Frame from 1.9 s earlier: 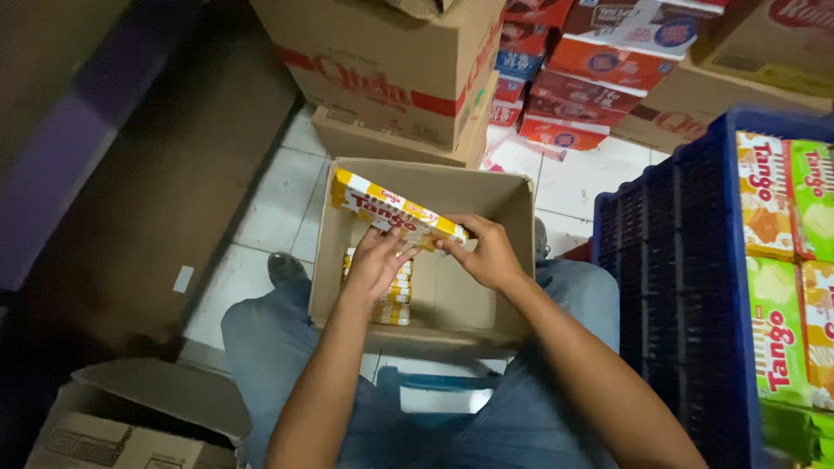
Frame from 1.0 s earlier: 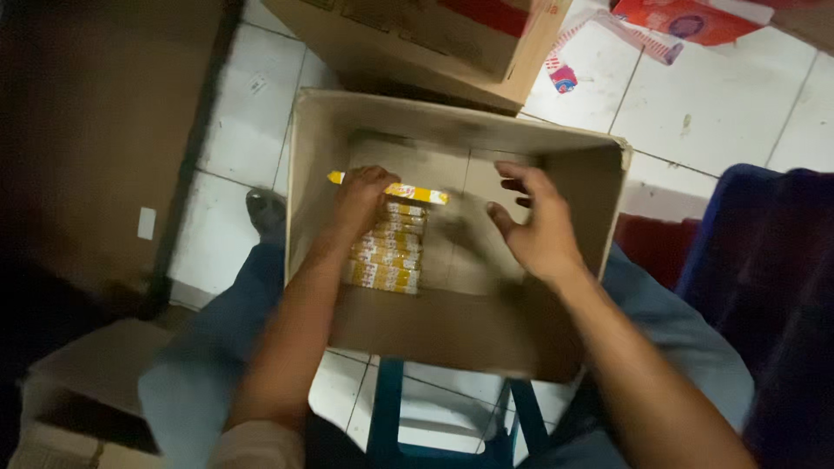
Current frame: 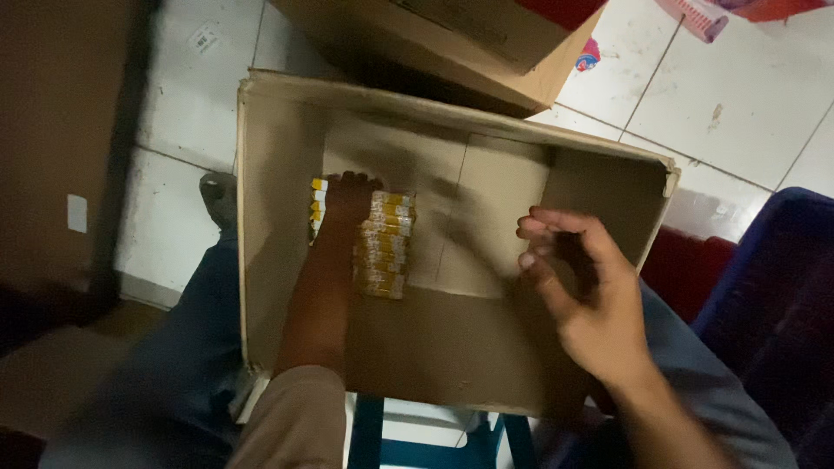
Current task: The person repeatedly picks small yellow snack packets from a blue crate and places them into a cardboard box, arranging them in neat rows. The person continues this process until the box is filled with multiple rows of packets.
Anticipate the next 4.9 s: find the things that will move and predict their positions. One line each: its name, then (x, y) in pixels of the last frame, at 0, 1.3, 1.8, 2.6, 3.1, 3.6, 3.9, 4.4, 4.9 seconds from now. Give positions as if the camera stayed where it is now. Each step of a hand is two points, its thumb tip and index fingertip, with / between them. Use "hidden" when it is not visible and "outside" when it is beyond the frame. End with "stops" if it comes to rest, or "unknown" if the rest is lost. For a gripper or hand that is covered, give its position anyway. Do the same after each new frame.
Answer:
left hand: (365, 196)/(375, 189) (382, 220)/(387, 188) (384, 203)/(392, 181) outside outside outside outside unknown
right hand: (527, 264)/(537, 219) (526, 252)/(537, 209) (528, 252)/(539, 210) outside outside outside outside unknown

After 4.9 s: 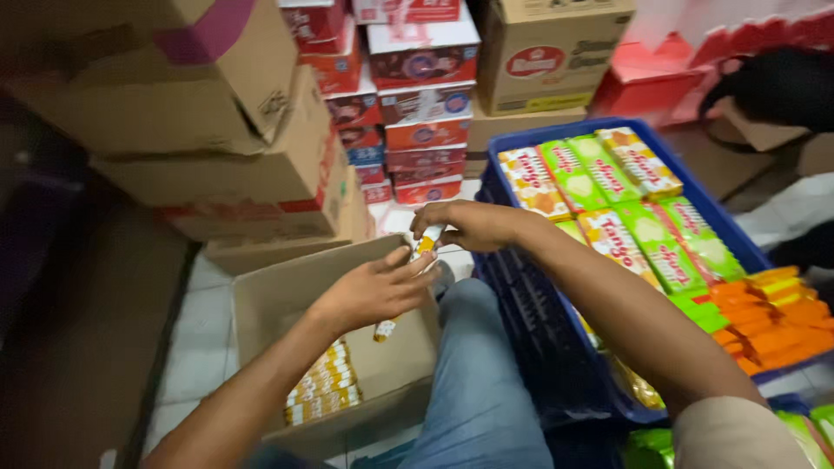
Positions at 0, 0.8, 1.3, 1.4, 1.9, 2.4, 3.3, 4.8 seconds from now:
yellow and white Tango wafer packet: (408, 280) (328, 297) (304, 299) (302, 300) (295, 320) (302, 344) (299, 339) (306, 344)
left hand: (420, 290)/(420, 294) (330, 293)/(337, 289) (312, 306)/(311, 291) (306, 305)/(306, 292) (300, 318)/(307, 312) (306, 340)/(312, 335) (303, 336)/(304, 329) (577, 229)/(581, 221)
right hand: (433, 243)/(416, 237) (342, 287)/(326, 276) (329, 292)/(321, 281) (331, 285)/(324, 276) (326, 262)/(321, 260) (330, 271)/(317, 266) (334, 273)/(319, 268) (578, 171)/(578, 157)

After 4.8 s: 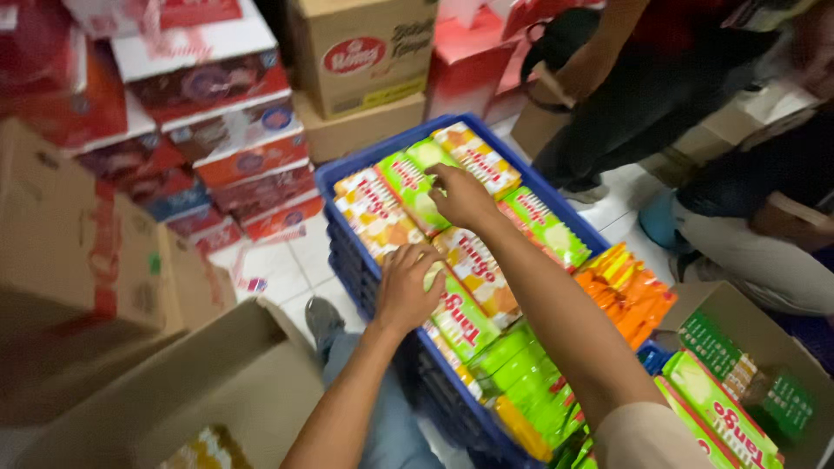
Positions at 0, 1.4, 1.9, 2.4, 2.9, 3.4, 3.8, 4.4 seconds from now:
yellow and white Tango wafer packet: (476, 156) (472, 196) (271, 415) (144, 463) (145, 442) (158, 447) (170, 453) (170, 452)
left hand: (443, 273)/(445, 262) (453, 308)/(470, 290) outside/(298, 468) outside/(160, 452) (147, 450)/(147, 439) (159, 451)/(164, 442) (165, 456)/(180, 440) (168, 452)/(184, 441)
right hand: (429, 192)/(425, 174) (498, 195)/(493, 178) (288, 390)/(271, 353) (120, 409)/(126, 374) (200, 382)/(195, 367) (174, 398)/(170, 386) (180, 400)/(174, 389) (195, 401)/(187, 388)

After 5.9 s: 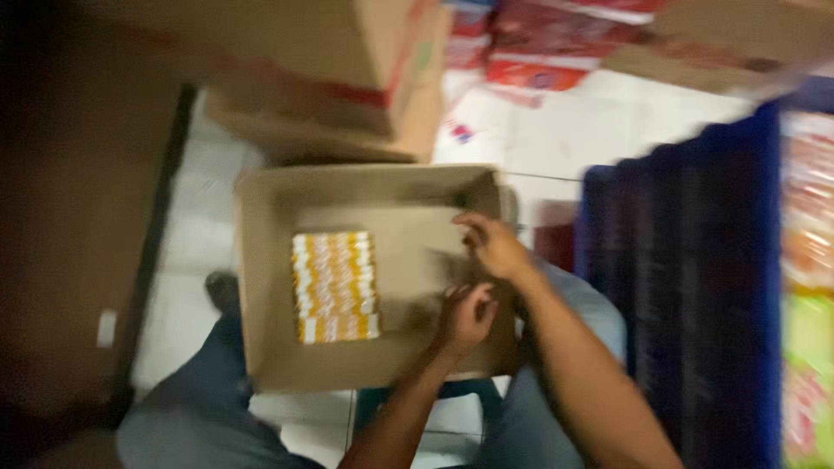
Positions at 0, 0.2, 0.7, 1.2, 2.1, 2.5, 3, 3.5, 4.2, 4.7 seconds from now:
stack of yellow Tango wafer packets: (808, 185) (808, 185) (808, 185) (808, 185) (829, 211) (805, 202) (817, 202) outside outside outside
left hand: (495, 298)/(491, 287) (528, 314)/(532, 313) outside outside outside outside outside outside outside/(829, 392) (745, 388)/(716, 320)
right hand: (468, 236)/(456, 220) (497, 252)/(487, 232) outside (816, 257)/outside outside outside outside outside outside outside

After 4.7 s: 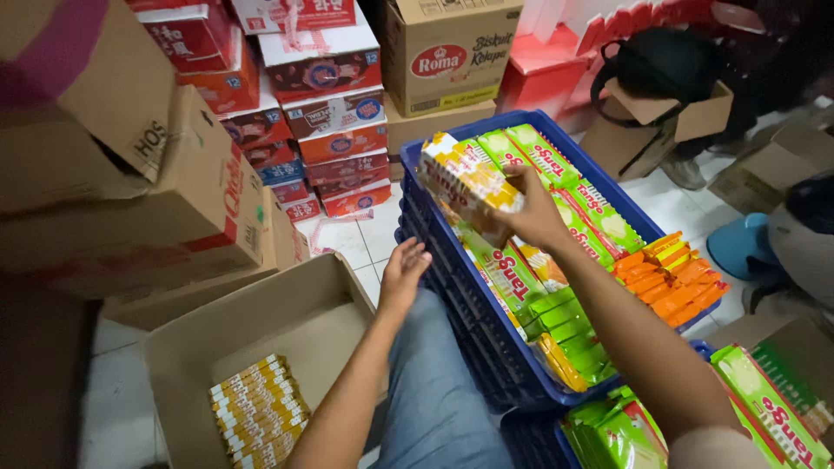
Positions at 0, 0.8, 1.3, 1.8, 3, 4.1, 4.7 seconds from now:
stack of yellow Tango wafer packets: (470, 186) (209, 332) (175, 330) (183, 349) (210, 365) (233, 371) (233, 371)
left hand: (430, 256)/(415, 239) (245, 333)/(192, 331) (144, 369)/(117, 379) (145, 395)/(133, 384) (142, 392)/(130, 373) (350, 385)/(344, 357) (429, 386)/(429, 360)
right hand: (488, 213)/(505, 171) (254, 371)/(249, 303) (205, 344)/(212, 314) (208, 354)/(202, 333) (231, 364)/(230, 343) (403, 304)/(396, 294) (407, 212)/(421, 183)

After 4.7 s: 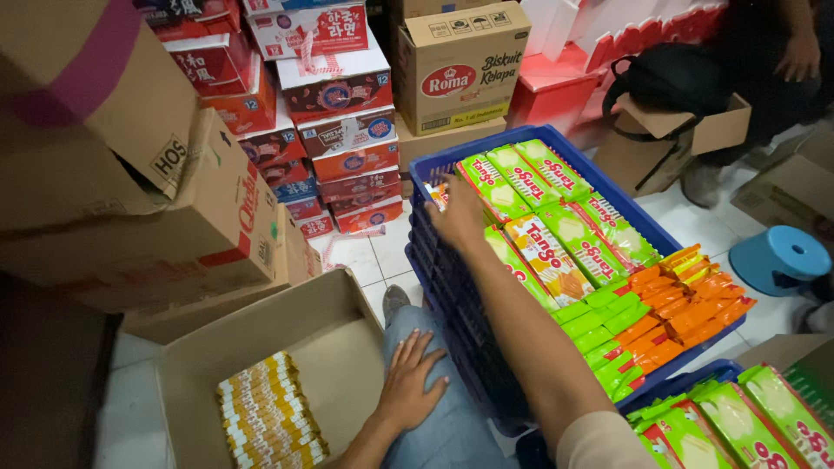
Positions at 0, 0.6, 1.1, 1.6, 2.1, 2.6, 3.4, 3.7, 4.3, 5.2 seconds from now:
yellow and white Tango wafer packet: (435, 197) (438, 195) (440, 190) (444, 189) (467, 185) (474, 161) (256, 310) (211, 357) (234, 362) (230, 357)
left hand: (446, 376)/(445, 352) (443, 281)/(430, 234) (451, 276)/(443, 228) (442, 288)/(450, 244) (427, 285)/(447, 247) (405, 321)/(412, 294) (177, 396)/(178, 377) (192, 407)/(184, 388) (208, 405)/(205, 385) (214, 402)/(206, 379)
right hand: (424, 206)/(437, 179) (433, 222)/(449, 198) (438, 205)/(449, 196) (455, 195)/(457, 193) (479, 185)/(483, 181) (488, 177)/(497, 169) (276, 322)/(274, 304) (251, 343)/(248, 337) (252, 360)/(243, 355) (258, 346)/(263, 338)

